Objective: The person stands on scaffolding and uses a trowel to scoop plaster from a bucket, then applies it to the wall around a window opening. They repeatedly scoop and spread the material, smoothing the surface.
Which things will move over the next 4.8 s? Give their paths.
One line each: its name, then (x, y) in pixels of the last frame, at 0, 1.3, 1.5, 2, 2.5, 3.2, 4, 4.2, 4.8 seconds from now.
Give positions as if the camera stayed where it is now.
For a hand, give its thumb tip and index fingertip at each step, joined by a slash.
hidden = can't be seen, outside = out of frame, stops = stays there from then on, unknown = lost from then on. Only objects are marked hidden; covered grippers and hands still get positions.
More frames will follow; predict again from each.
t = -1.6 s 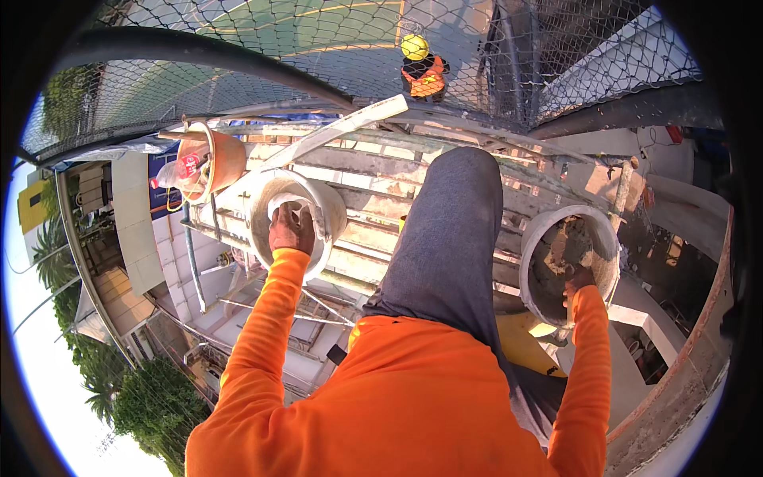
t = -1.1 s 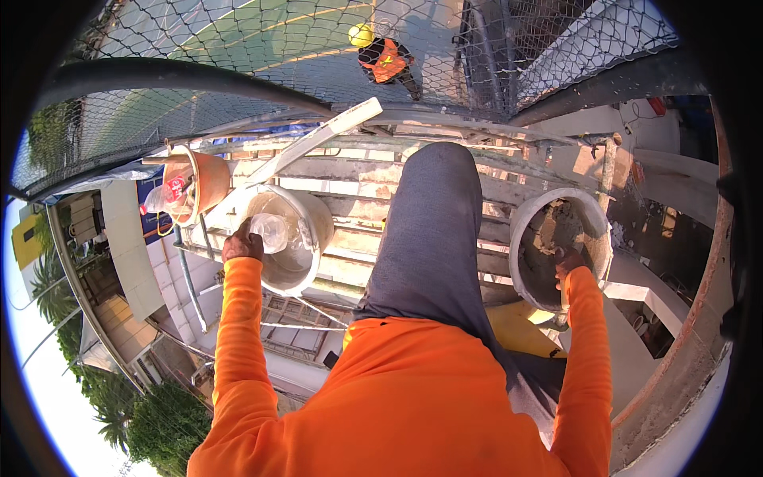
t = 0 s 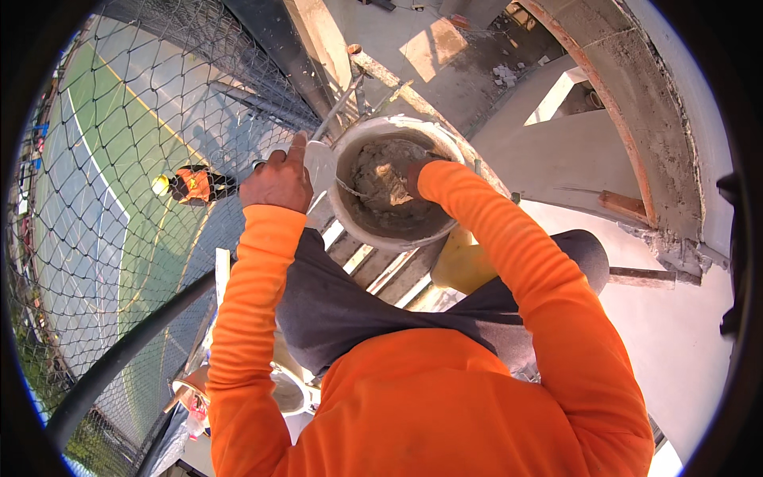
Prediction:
wooden-handled trowel: (399, 182) (391, 194) (387, 215) (416, 192) (397, 204) (403, 201) (406, 200) (430, 184) (428, 170)
clear plastic cup: (314, 168) (252, 362) (249, 375) stops
left hand: (294, 166)/(299, 138) (261, 272)/(253, 260) (340, 216)/(328, 204) (348, 212)/(350, 204) (344, 212)/(343, 203) (346, 204)/(344, 193) (346, 203)/(338, 194) (350, 204)/(342, 192) (348, 198)/(340, 189)
right hand: (412, 187)/(416, 184) (441, 217)/(442, 208) (423, 239)/(423, 229) (433, 208)/(435, 204) (388, 208)/(393, 222) (413, 212)/(420, 218) (396, 204)/(403, 216) (435, 181)/(430, 201) (462, 181)/(467, 180)

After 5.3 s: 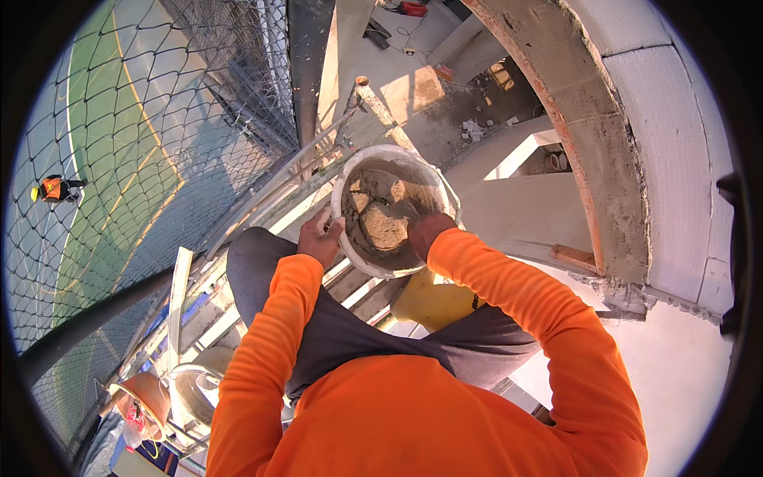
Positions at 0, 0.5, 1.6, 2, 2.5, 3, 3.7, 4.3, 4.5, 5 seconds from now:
white bucket of mortar: (392, 211) (393, 215) (379, 207) (378, 207) (380, 208) (377, 208) (374, 206) (461, 189) (559, 202) (667, 59)
wooden-handled trowel: (402, 215) (405, 232) (396, 219) (380, 214) (396, 209) (380, 198) (395, 200) (472, 184) (506, 213) (565, 135)
left hand: (341, 220)/(333, 205) (343, 222)/(334, 208) (330, 223)/(308, 205) (327, 222)/(307, 200) (326, 224)/(309, 203) (328, 222)/(310, 204) (349, 256)/(337, 253) (376, 271)/(354, 268) (418, 339)/(389, 323) (398, 395)/(313, 304)
right hand: (421, 239)/(423, 236) (422, 247)/(423, 245) (399, 239)/(406, 240) (394, 232)/(398, 230) (427, 223)/(428, 222) (406, 224)/(411, 217) (431, 218)/(431, 219) (508, 228)/(504, 212) (529, 232)/(520, 213) (637, 213)/(611, 201)

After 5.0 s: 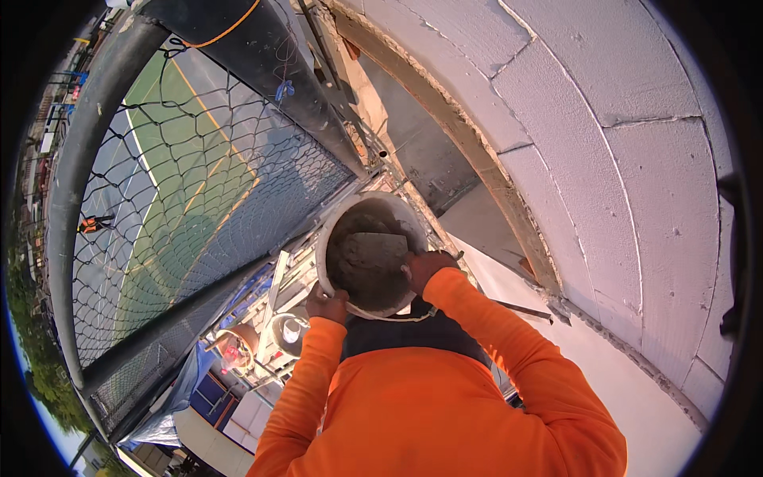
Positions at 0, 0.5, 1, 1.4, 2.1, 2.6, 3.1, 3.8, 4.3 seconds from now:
white bucket of mortar: (372, 254) (375, 233) (397, 194) (390, 200) (394, 183) (398, 170) (392, 185) (388, 199) (401, 181)
wooden-handled trowel: (381, 254) (396, 231) (412, 129) (332, 47) (433, 153) (407, 163) (400, 118) (402, 85) (417, 166)
left hand: (341, 292)/(336, 282) (344, 270)/(337, 258) (372, 231)/(364, 228) (372, 239)/(364, 236) (373, 222)/(358, 214) (374, 205)/(367, 201) (369, 220)/(364, 217) (371, 236)/(363, 232) (382, 219)/(360, 203)
right hand: (406, 271)/(414, 264) (420, 247)/(429, 242) (437, 147)/(446, 140) (353, 55)/(359, 58) (466, 165)/(472, 160) (432, 175)/(437, 169) (425, 130)/(434, 127) (408, 65)/(410, 69) (431, 172)/(431, 169)

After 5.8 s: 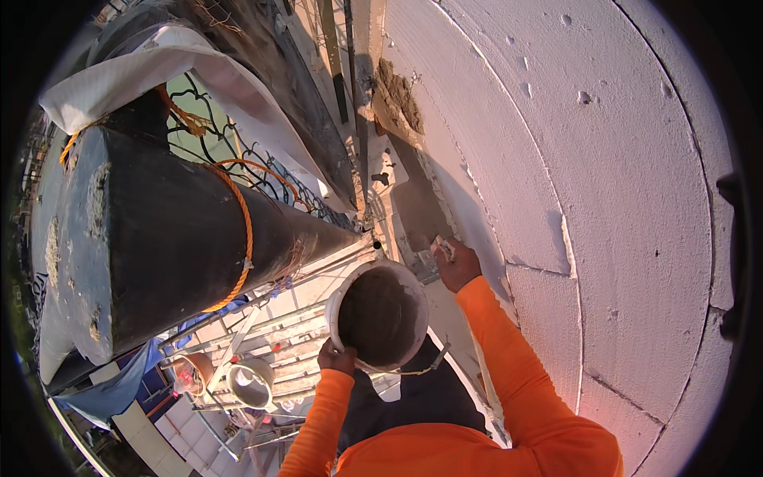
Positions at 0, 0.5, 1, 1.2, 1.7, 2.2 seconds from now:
wooden-handled trowel: (424, 260) (383, 305) (398, 246) (390, 217) (404, 314) (388, 310)
left hand: (349, 348)/(344, 340) (354, 350)/(342, 331) (341, 351)/(334, 340) (338, 355)/(330, 345) (347, 354)/(340, 342) (347, 350)/(343, 337)
right hand: (433, 250)/(443, 244) (396, 319)/(401, 312) (425, 273)/(436, 262) (408, 216)/(408, 226) (433, 336)/(438, 326) (411, 334)/(419, 327)

